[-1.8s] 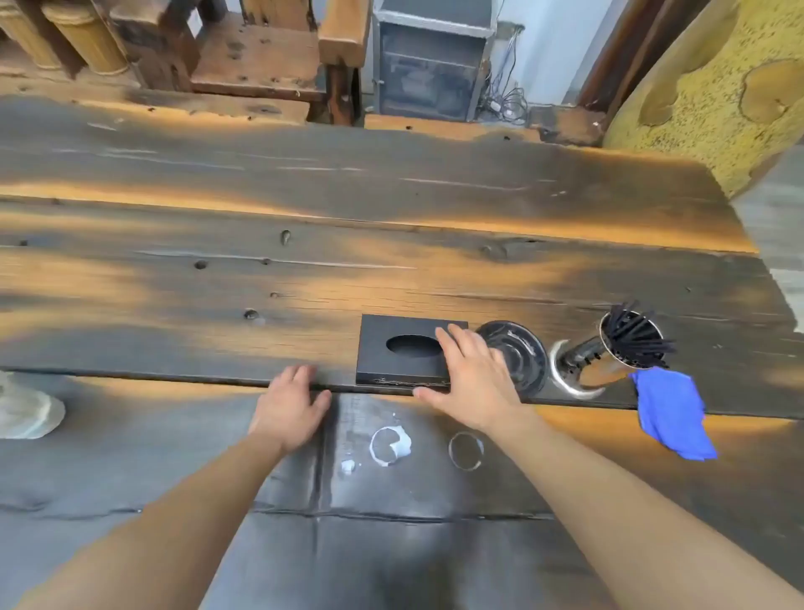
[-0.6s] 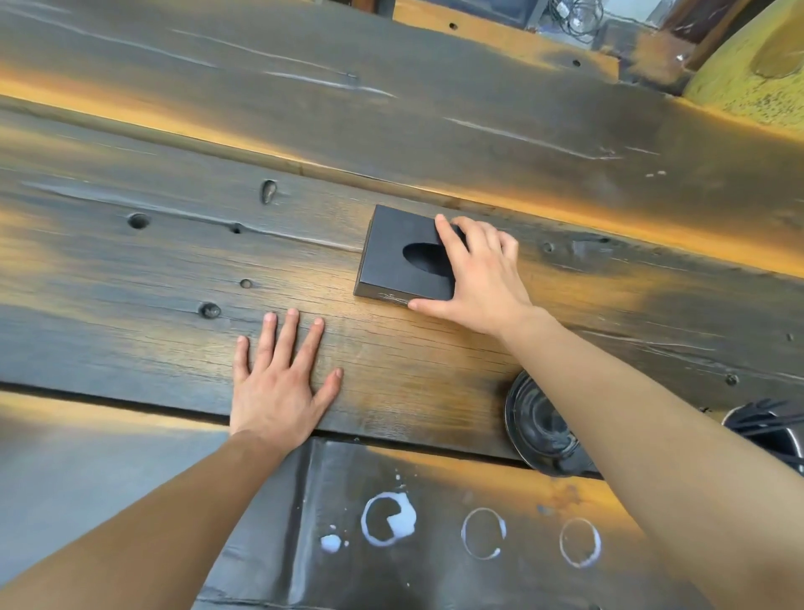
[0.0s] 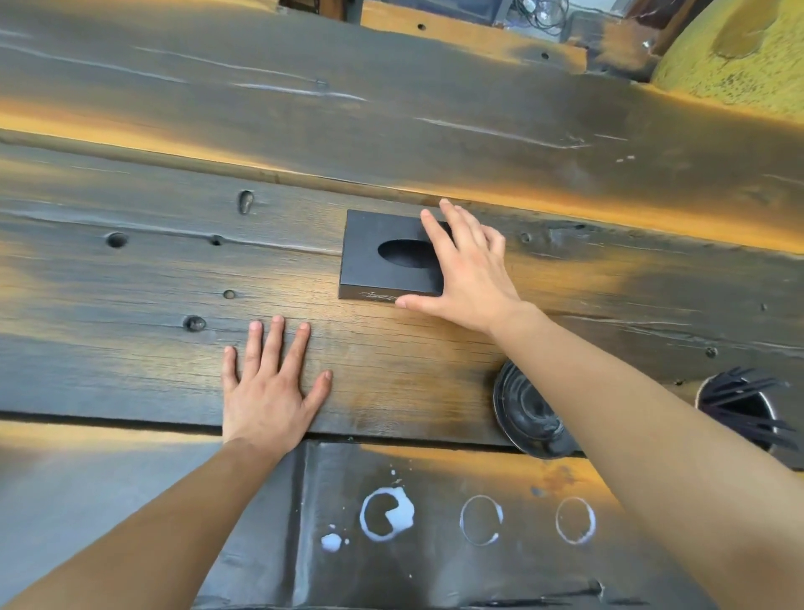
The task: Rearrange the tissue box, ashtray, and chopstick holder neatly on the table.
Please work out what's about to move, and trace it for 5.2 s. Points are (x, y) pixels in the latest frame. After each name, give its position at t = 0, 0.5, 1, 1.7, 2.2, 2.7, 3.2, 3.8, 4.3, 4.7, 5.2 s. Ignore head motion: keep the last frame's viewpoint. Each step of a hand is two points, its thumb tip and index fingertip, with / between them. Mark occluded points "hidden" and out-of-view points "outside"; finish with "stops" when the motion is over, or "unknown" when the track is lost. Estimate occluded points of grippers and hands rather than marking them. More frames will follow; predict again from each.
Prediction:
round black ashtray: (538, 409) (538, 409) (543, 405) (528, 290) (528, 283) stops
steel chopstick holder with black chopsticks: (716, 405) (716, 405) (716, 405) (716, 405) (716, 405) (693, 420) (684, 377) (660, 287) (653, 279) stops
blue cleaning cloth: (737, 484) (737, 484) (737, 484) (737, 484) (737, 484) (737, 484) (737, 484) (737, 484) (737, 484) (731, 458) (693, 455)
left hand: (325, 368)/(299, 321) (439, 388)/(422, 344) (474, 390)/(455, 340) stops
right hand: (397, 296)/(430, 211) (547, 435)/(586, 424) (571, 457)/(582, 439) (552, 331)/(566, 315) (554, 358)/(572, 357) (610, 430)/(666, 443) (624, 390)/(673, 393) (611, 307)/(663, 309) (641, 334)/(689, 337) (708, 436)/(729, 428) (679, 457)/(689, 441)

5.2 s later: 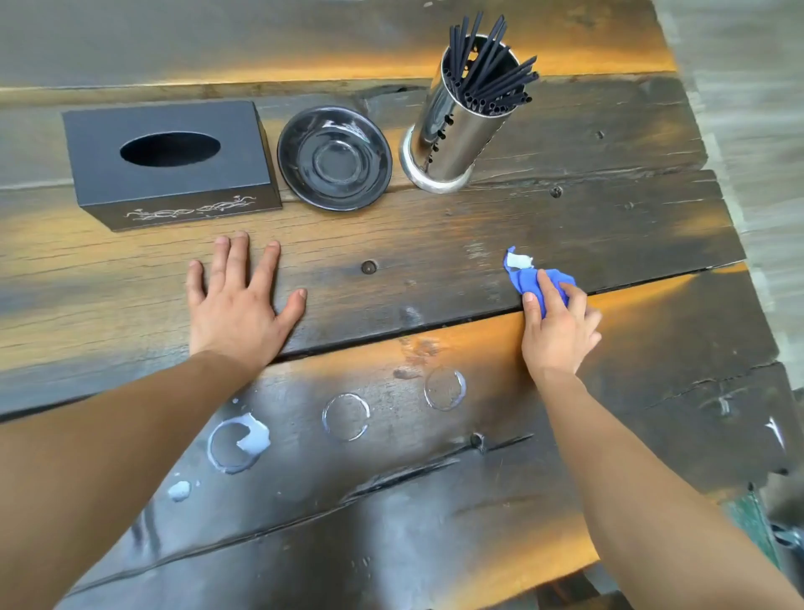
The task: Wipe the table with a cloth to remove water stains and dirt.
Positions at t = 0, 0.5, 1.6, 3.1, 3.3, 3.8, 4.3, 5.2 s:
blue cleaning cloth: (545, 292) (477, 374) (100, 472) (327, 496) (298, 502) outside outside outside
left hand: (299, 288)/(267, 243) (202, 351)/(190, 322) (70, 501)/(24, 462) (191, 517)/(147, 476) (193, 512)/(150, 472) (192, 514)/(147, 475) stops
right hand: (531, 297)/(540, 280) (478, 344)/(471, 323) (162, 437)/(142, 402) (347, 366)/(341, 329) (320, 394)/(308, 352) (299, 573)/(273, 540) (464, 493)/(456, 458) (352, 474)/(341, 432)

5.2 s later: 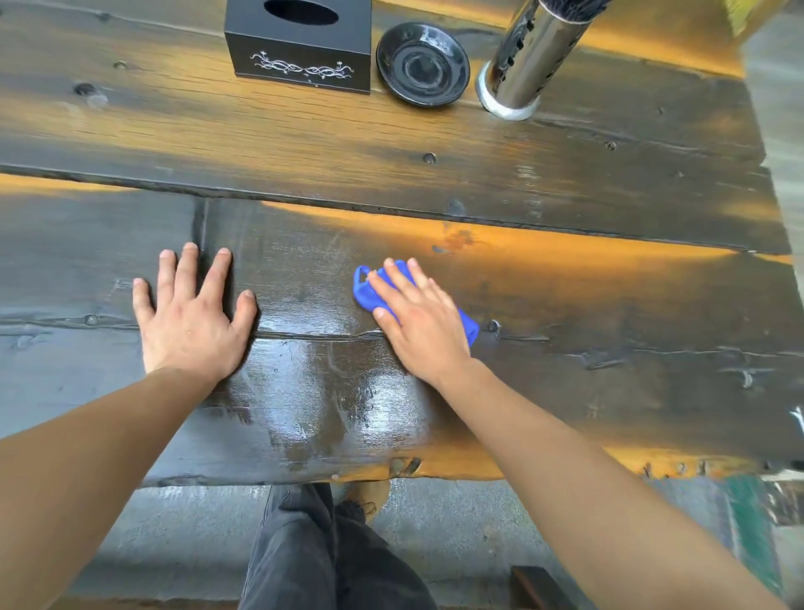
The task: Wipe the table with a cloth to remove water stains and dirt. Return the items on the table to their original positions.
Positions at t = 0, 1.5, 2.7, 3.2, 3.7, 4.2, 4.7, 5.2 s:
black tissue box: (299, 33) (299, 33) (296, 74) (306, 146) stops
round black ashtray: (422, 64) (422, 64) (422, 64) (422, 64) (422, 64) (422, 64) (424, 65) (442, 115)
blue cleaning cloth: (408, 302) hidden (582, 381) stops
left hand: (243, 292)/(216, 252) (214, 221)/(194, 199) (213, 181)/(183, 139) (214, 183)/(181, 140) (210, 186)/(182, 147) (366, 254)/(315, 225) (379, 251)/(320, 224) (378, 248)/(318, 218)
right hand: (380, 309)/(377, 277) (406, 181)/(436, 134) (275, 101)/(305, 20) (279, 175)/(310, 94) (272, 167)/(304, 81) (432, 97)/(460, 104) (448, 100)/(457, 101) (476, 143)/(473, 143)

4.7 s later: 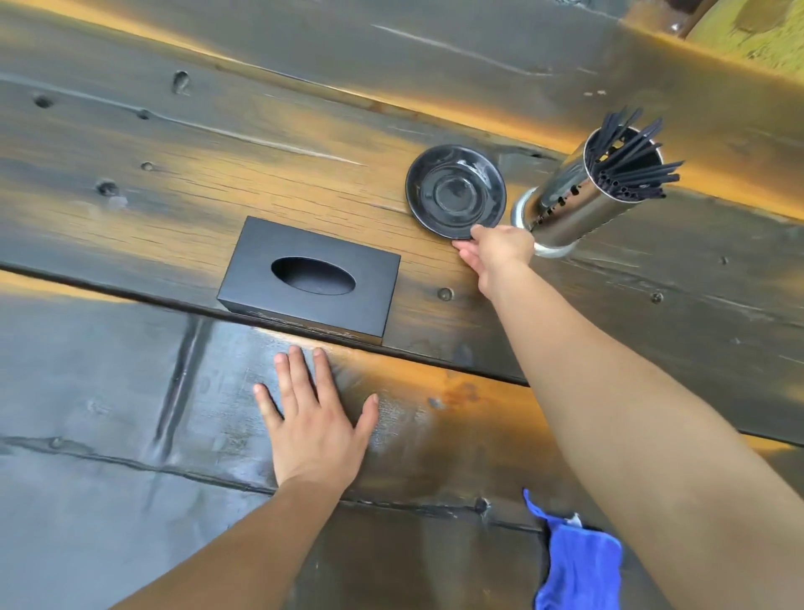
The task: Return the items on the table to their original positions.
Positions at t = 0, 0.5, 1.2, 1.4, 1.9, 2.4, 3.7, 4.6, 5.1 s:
round black ashtray: (455, 191) (463, 253) (446, 313) (446, 313) (440, 312) stops
steel chopstick holder with black chopsticks: (582, 195) (582, 195) (582, 195) (582, 195) (582, 195) (584, 191) (582, 323) (559, 326) (559, 326)
right hand: (475, 233)/(484, 231) (496, 292)/(493, 287) (484, 348)/(485, 340) (481, 345)/(496, 333) (538, 249)/(615, 241) (540, 211)/(611, 191) (538, 353)/(598, 339) (583, 509)/(608, 479) (557, 568)/(573, 540)

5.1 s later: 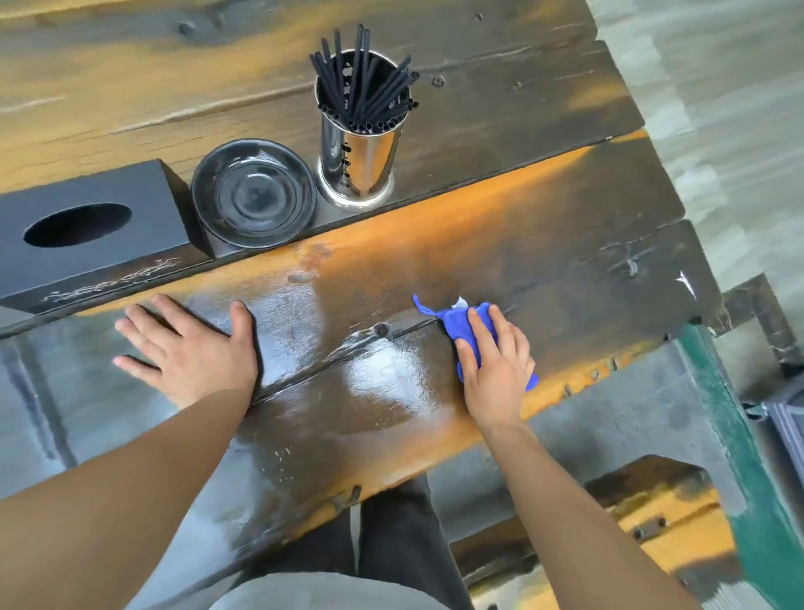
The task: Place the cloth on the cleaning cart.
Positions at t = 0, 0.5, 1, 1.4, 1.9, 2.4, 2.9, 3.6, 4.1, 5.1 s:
blue cleaning cloth: (480, 342) (501, 409) (580, 583) outside outside outside outside outside outside outside
left hand: (232, 307)/(151, 304) (214, 327)/(165, 319) (352, 386)/(340, 395) (565, 481)/(549, 477) (647, 445)/(628, 452) (735, 358)/(744, 361) outside outside outside outside
right hand: (463, 342)/(470, 318) (483, 392)/(485, 374) (563, 520)/(552, 533) outside (763, 599)/(743, 605) outside outside outside outside outside

